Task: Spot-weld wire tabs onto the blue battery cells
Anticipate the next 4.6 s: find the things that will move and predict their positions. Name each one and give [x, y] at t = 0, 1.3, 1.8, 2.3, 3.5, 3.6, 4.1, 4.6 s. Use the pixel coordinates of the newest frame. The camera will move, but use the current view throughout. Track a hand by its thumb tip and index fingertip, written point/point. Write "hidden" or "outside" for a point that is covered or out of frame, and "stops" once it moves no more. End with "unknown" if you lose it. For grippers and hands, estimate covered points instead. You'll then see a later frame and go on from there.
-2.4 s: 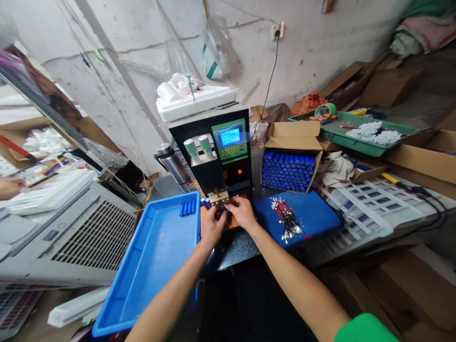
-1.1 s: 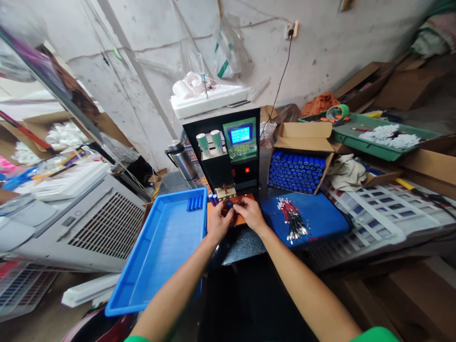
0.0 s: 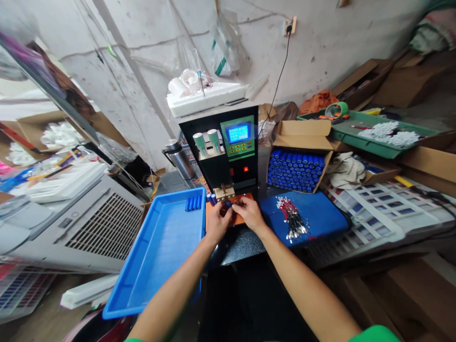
wire lead with metal tab: hidden hidden hidden hidden [229, 216] [229, 216] [237, 206] [240, 201]

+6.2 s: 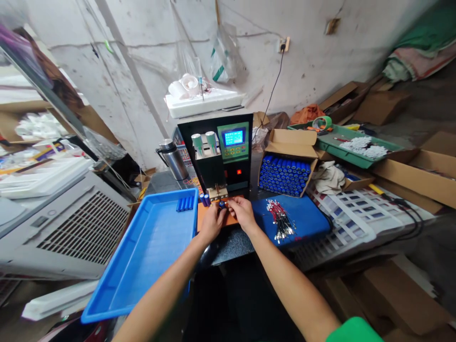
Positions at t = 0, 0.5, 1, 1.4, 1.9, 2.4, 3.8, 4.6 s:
right hand: [228, 200]/[229, 205] [224, 199]/[225, 204] [223, 199]/[225, 203] [223, 199]/[224, 203] [224, 199]/[225, 203] [227, 201]/[227, 206] [273, 157]/[275, 153] [268, 171]/[267, 163]

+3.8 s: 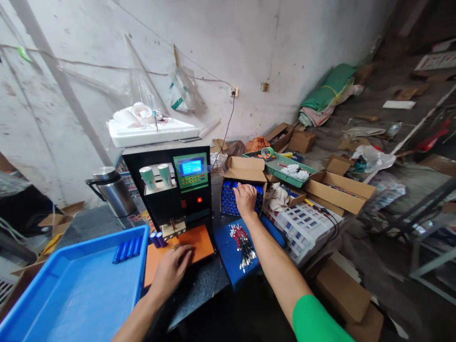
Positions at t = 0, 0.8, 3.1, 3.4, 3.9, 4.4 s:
wire lead with metal tab: hidden hidden hidden [231, 249] [205, 266] [220, 254]
left hand: [191, 252]/[194, 248] [193, 253]/[196, 252] [193, 267]/[197, 264] [193, 254]/[196, 249] [203, 263]/[205, 257] [198, 261]/[199, 258]
right hand: [234, 187]/[236, 182] [231, 201]/[229, 192] unknown

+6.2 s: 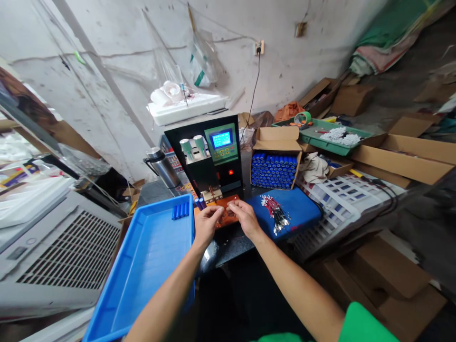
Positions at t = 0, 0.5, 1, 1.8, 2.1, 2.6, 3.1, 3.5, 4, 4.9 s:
blue battery cell: hidden [198, 207] [196, 206] [213, 208] [214, 209] [213, 210] [214, 210] [214, 210] [216, 208] [221, 208]
wire lead with metal tab: [227, 208] [224, 211] [223, 211] [225, 208] [221, 203] [219, 202] [219, 203] [218, 203] [221, 207] hidden
left hand: [224, 208]/[224, 211] [196, 207]/[198, 214] [199, 207]/[199, 199] [221, 209]/[221, 207] [221, 209]/[222, 204] [220, 209]/[220, 204] [221, 209]/[221, 204] [221, 209]/[221, 204] [221, 210]/[221, 207] [220, 220]/[221, 224]
right hand: [230, 204]/[229, 205] [225, 206]/[227, 208] [225, 206]/[226, 209] [226, 203]/[227, 206] [222, 200]/[222, 203] [218, 200]/[219, 203] [219, 201]/[218, 203] [219, 202]/[219, 203] [221, 207]/[224, 211] [224, 206]/[227, 210]

